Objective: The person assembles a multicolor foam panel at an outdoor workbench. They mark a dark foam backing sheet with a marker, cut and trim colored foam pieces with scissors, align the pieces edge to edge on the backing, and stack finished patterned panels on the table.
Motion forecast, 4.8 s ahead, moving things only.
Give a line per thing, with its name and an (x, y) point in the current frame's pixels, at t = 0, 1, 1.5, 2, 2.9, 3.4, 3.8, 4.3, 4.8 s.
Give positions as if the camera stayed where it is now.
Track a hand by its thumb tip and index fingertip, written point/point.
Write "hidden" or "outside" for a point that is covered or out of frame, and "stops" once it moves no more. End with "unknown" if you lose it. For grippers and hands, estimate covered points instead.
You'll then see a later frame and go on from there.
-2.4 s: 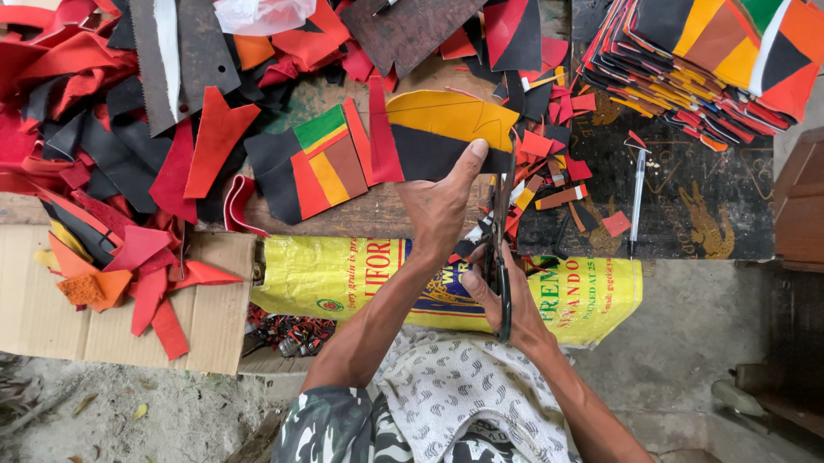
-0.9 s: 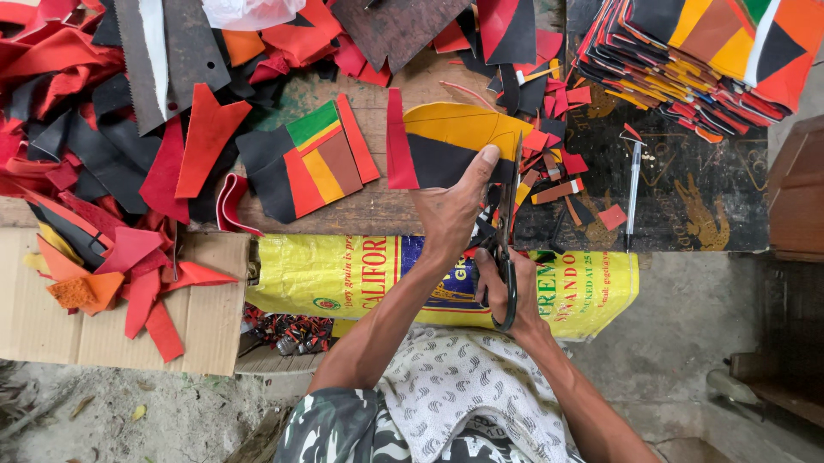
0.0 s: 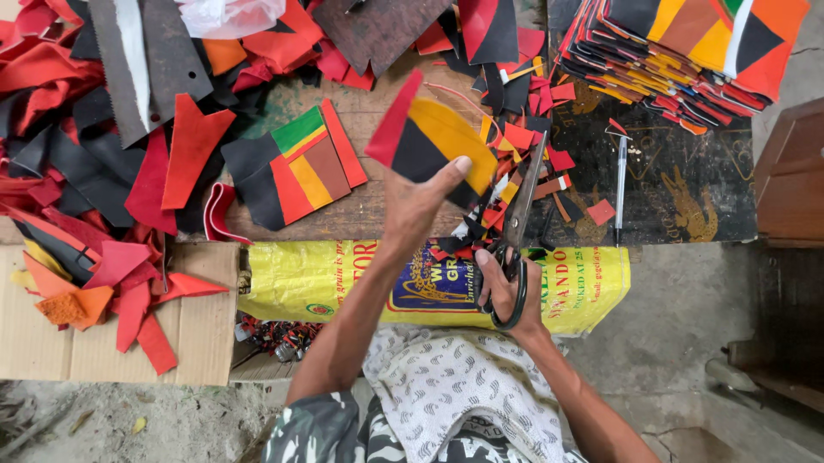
black-handled scissors: (512, 238) (491, 241) (496, 244) (499, 246) (498, 243) (499, 247) (503, 251) (508, 243) (507, 182)
yellow, black and red foam piece: (434, 144) (457, 143) (463, 149) (465, 152) (472, 168) (475, 180) (476, 196) (473, 206) (425, 174)
left hand: (467, 162)/(455, 140) (472, 175)/(468, 117) (478, 179)/(475, 125) (479, 183)/(476, 129) (480, 194)/(479, 134) (483, 203)/(485, 147) (486, 219)/(490, 161) (483, 229)/(487, 175) (299, 169)/(270, 137)
right hand: (482, 253)/(485, 276) (457, 269)/(467, 255) (471, 255)/(475, 265) (475, 257)/(480, 275) (471, 251)/(477, 259) (475, 257)/(478, 279) (477, 258)/(480, 271) (479, 258)/(479, 279) (500, 217)/(526, 192)

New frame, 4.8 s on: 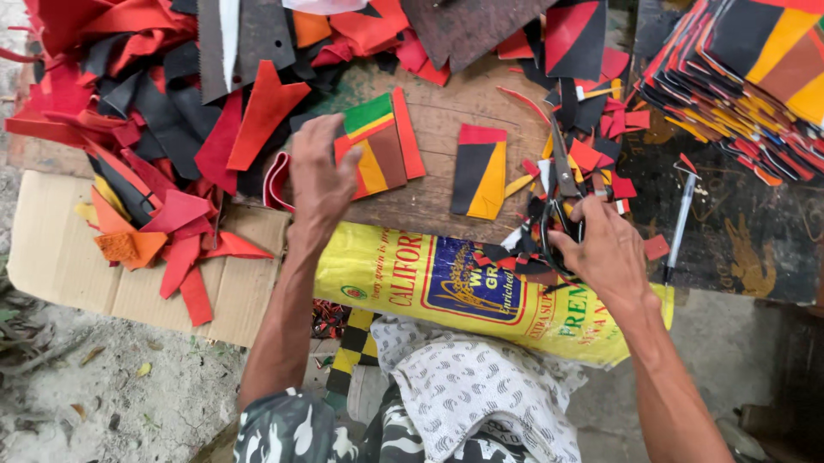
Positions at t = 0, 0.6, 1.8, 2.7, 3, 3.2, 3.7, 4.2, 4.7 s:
multicolor foam panel with green top and yellow stripe: (360, 152) (339, 150) outside (802, 36) (796, 39) (792, 42) (792, 40) (785, 43) (797, 30)
long red-orange foam strip: (408, 134) (402, 122) outside outside outside outside outside outside outside
left hand: (359, 151)/(339, 116) (336, 173)/(285, 119) outside (722, 25)/outside (719, 26)/outside (721, 27)/outside (715, 1)/outside (716, 18)/outside (504, 139)/(515, 81)
right hand: (549, 233)/(582, 213) (403, 153)/(419, 138) outside (819, 98)/outside (820, 100)/outside (818, 101)/outside (814, 102)/outside (815, 102)/outside (775, 207)/(783, 195)

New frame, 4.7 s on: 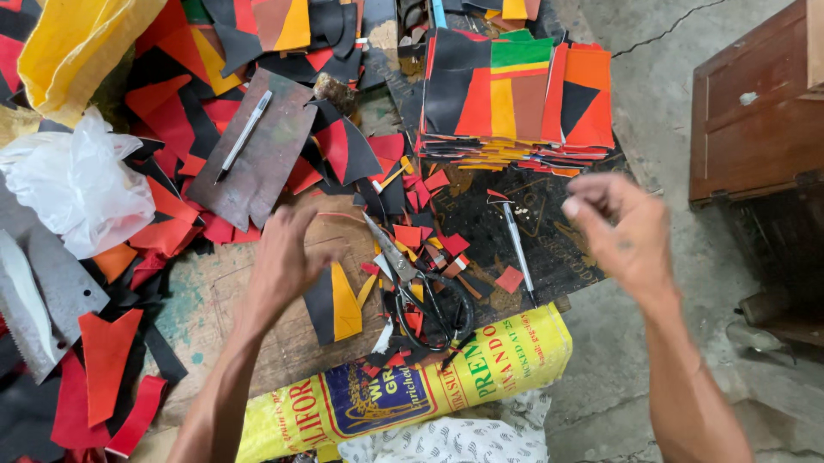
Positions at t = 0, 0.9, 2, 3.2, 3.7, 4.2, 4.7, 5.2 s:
yellow, black and red foam piece: (332, 300) (586, 171) (585, 99) stops
dark brown backing sheet: (254, 148) (254, 148) (254, 148) (254, 148) (254, 148) (254, 148) (234, 151) (160, 197)
white marker pen: (246, 132) (246, 132) (246, 132) (246, 132) (246, 132) (246, 132) (228, 105) (209, 77)
left hand: (338, 254)/(316, 208) (514, 161)/(517, 109) (535, 143)/(547, 85) (542, 144)/(551, 98) (549, 137)/(553, 93) (274, 193)/(252, 174) (234, 134)/(222, 107) (105, 156)/(109, 156)
right hand: (572, 207)/(574, 192) (595, 189)/(607, 156) (601, 89)/(609, 56) (592, 97)/(602, 62) (588, 107)/(601, 70) (511, 247)/(508, 237) (356, 274)/(350, 257) (288, 174)/(279, 145)

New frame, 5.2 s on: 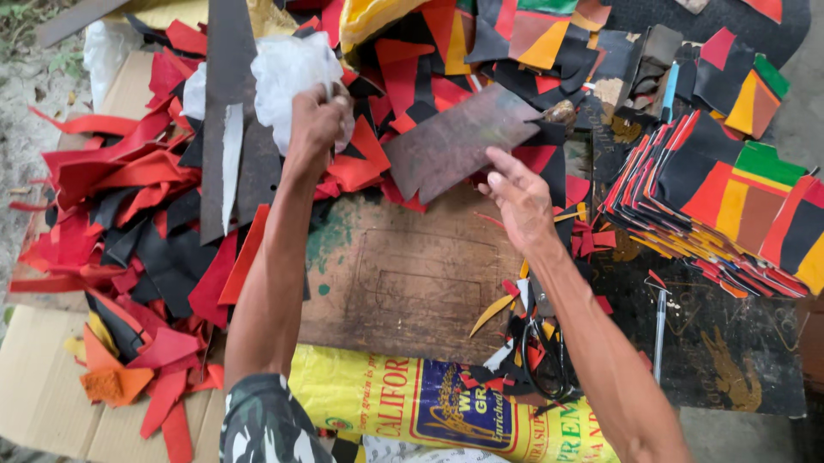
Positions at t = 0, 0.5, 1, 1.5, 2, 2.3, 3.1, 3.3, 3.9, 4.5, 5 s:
dark brown backing sheet: (461, 141) (461, 141) (461, 141) (459, 199) (465, 252) (316, 300) (353, 267) (355, 242) (366, 228) (383, 286) (394, 280)
white marker pen: (460, 61) (459, 29) outside (325, 291) (300, 271) (305, 202) (295, 236) (280, 234) (279, 234) (344, 243) (334, 219)
multicolor foam panel with jagged black edge: (524, 31) (524, 31) outside (406, 277) (332, 328) stops
left hand: (355, 85)/(356, 87) (479, 50)/(457, 59) outside (359, 308)/(350, 310) (335, 281)/(341, 273) (352, 220)/(349, 190) (326, 243)/(331, 233) (306, 229)/(307, 238) (307, 236)/(305, 247) (348, 268)/(342, 276) (347, 241)/(337, 245)
right hand: (488, 171)/(485, 142) (478, 256)/(476, 235) (481, 250)/(478, 230) (485, 199)/(483, 186) (562, 246)/(571, 234) (465, 261)/(465, 244) (485, 267)/(494, 239) (488, 256)/(498, 224) (470, 263)/(466, 250) (487, 271)/(500, 250) (484, 271)/(499, 254)

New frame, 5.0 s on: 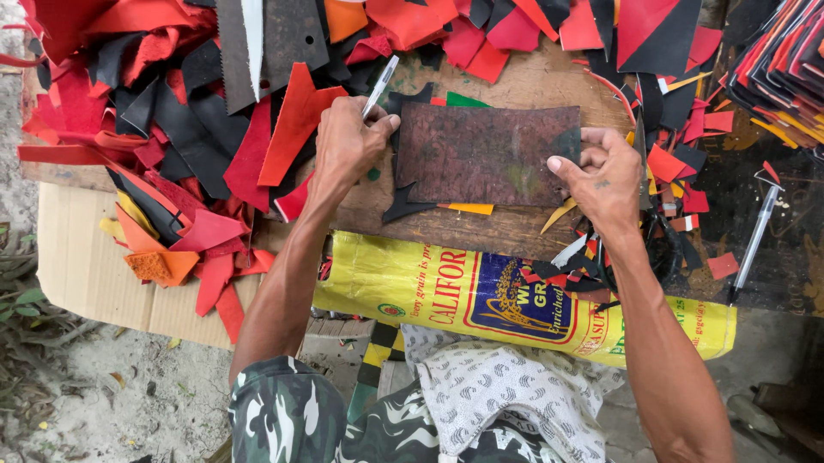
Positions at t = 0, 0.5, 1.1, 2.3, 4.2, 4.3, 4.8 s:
white marker pen: (379, 90) (373, 81) (377, 77) (394, 108) (401, 96) (399, 94) (362, 79)
left hand: (394, 118)/(382, 124) (398, 115)/(379, 110) (396, 122)/(376, 101) (404, 140)/(393, 122) (409, 133)/(397, 131) (408, 132)/(395, 127) (371, 106)/(372, 100)
right hand: (553, 160)/(573, 139) (548, 175)/(580, 140) stops

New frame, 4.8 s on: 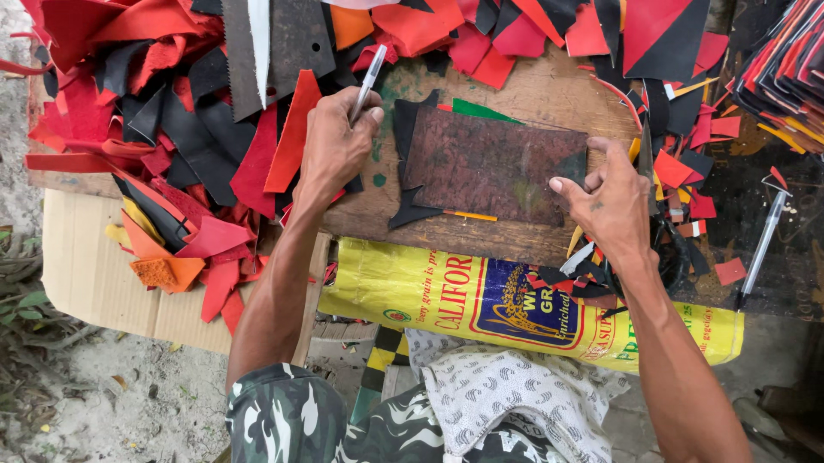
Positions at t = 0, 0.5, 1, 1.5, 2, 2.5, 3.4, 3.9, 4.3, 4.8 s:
white marker pen: (367, 85) (408, 107) (409, 113) (410, 109) (392, 88) (391, 74) (404, 103) (411, 118) (406, 112) (415, 120)
left hand: (376, 111)/(377, 105) (411, 147)/(411, 107) (412, 146)/(415, 103) (412, 145)/(411, 104) (396, 126)/(392, 105) (402, 114)/(393, 93) (404, 150)/(406, 99) (405, 151)/(411, 110) (399, 140)/(408, 104) (412, 148)/(401, 148)
right hand: (555, 183)/(593, 144) (554, 183)/(591, 145) (553, 182)/(592, 142) (552, 186)/(560, 136) (461, 202)/(462, 150) (457, 204)/(453, 149) (462, 202)/(465, 150) (464, 220)/(469, 154) (465, 218)/(473, 153) (474, 205)/(477, 150)

